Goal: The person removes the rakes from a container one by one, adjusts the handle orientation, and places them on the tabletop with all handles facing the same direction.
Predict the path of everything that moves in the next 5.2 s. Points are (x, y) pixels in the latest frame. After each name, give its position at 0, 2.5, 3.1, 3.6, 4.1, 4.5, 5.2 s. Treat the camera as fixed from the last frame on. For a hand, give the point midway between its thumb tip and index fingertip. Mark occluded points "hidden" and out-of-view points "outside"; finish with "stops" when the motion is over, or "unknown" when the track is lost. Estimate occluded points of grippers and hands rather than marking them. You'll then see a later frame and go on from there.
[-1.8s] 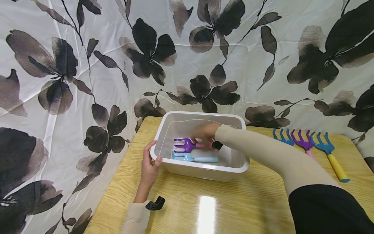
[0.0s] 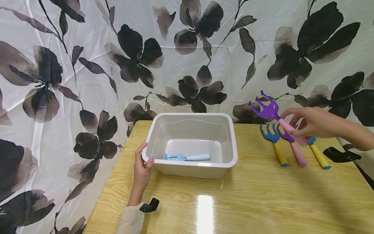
purple rake with pink handle: (280, 121) hidden (328, 192) stops

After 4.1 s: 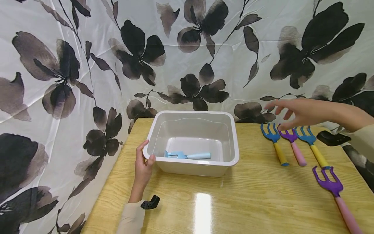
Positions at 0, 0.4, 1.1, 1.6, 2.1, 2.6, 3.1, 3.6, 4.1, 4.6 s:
light blue rake: (188, 156) (188, 156) (188, 156) (188, 156) (187, 158) (187, 156) (186, 151) (189, 136) (213, 118) (256, 119)
right hand: (277, 119) (234, 109) (191, 133) (186, 154) (191, 159) (196, 157) (194, 152) (196, 138) (221, 121) (263, 123)

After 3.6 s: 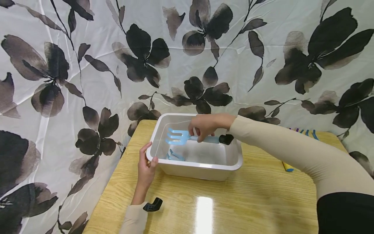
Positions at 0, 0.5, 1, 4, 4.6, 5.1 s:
light blue rake: (192, 138) (217, 120) (261, 122) (321, 204) (320, 208) (320, 208)
right hand: (199, 140) (225, 123) (267, 126) (326, 198) (311, 155) (285, 125)

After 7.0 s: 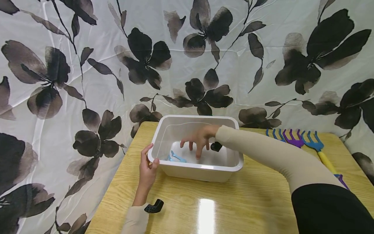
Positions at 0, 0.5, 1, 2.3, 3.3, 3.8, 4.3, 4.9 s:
light blue rake: (188, 162) (188, 162) (186, 163) (187, 161) (200, 133) (226, 121) (257, 125) (290, 155)
right hand: (193, 154) (198, 169) (197, 170) (197, 164) (211, 137) (237, 128) (267, 134) (298, 163)

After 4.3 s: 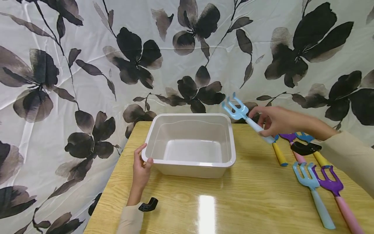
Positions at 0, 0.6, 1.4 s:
light blue rake: (248, 120) (280, 146) hidden
right hand: (258, 127) (289, 153) unknown

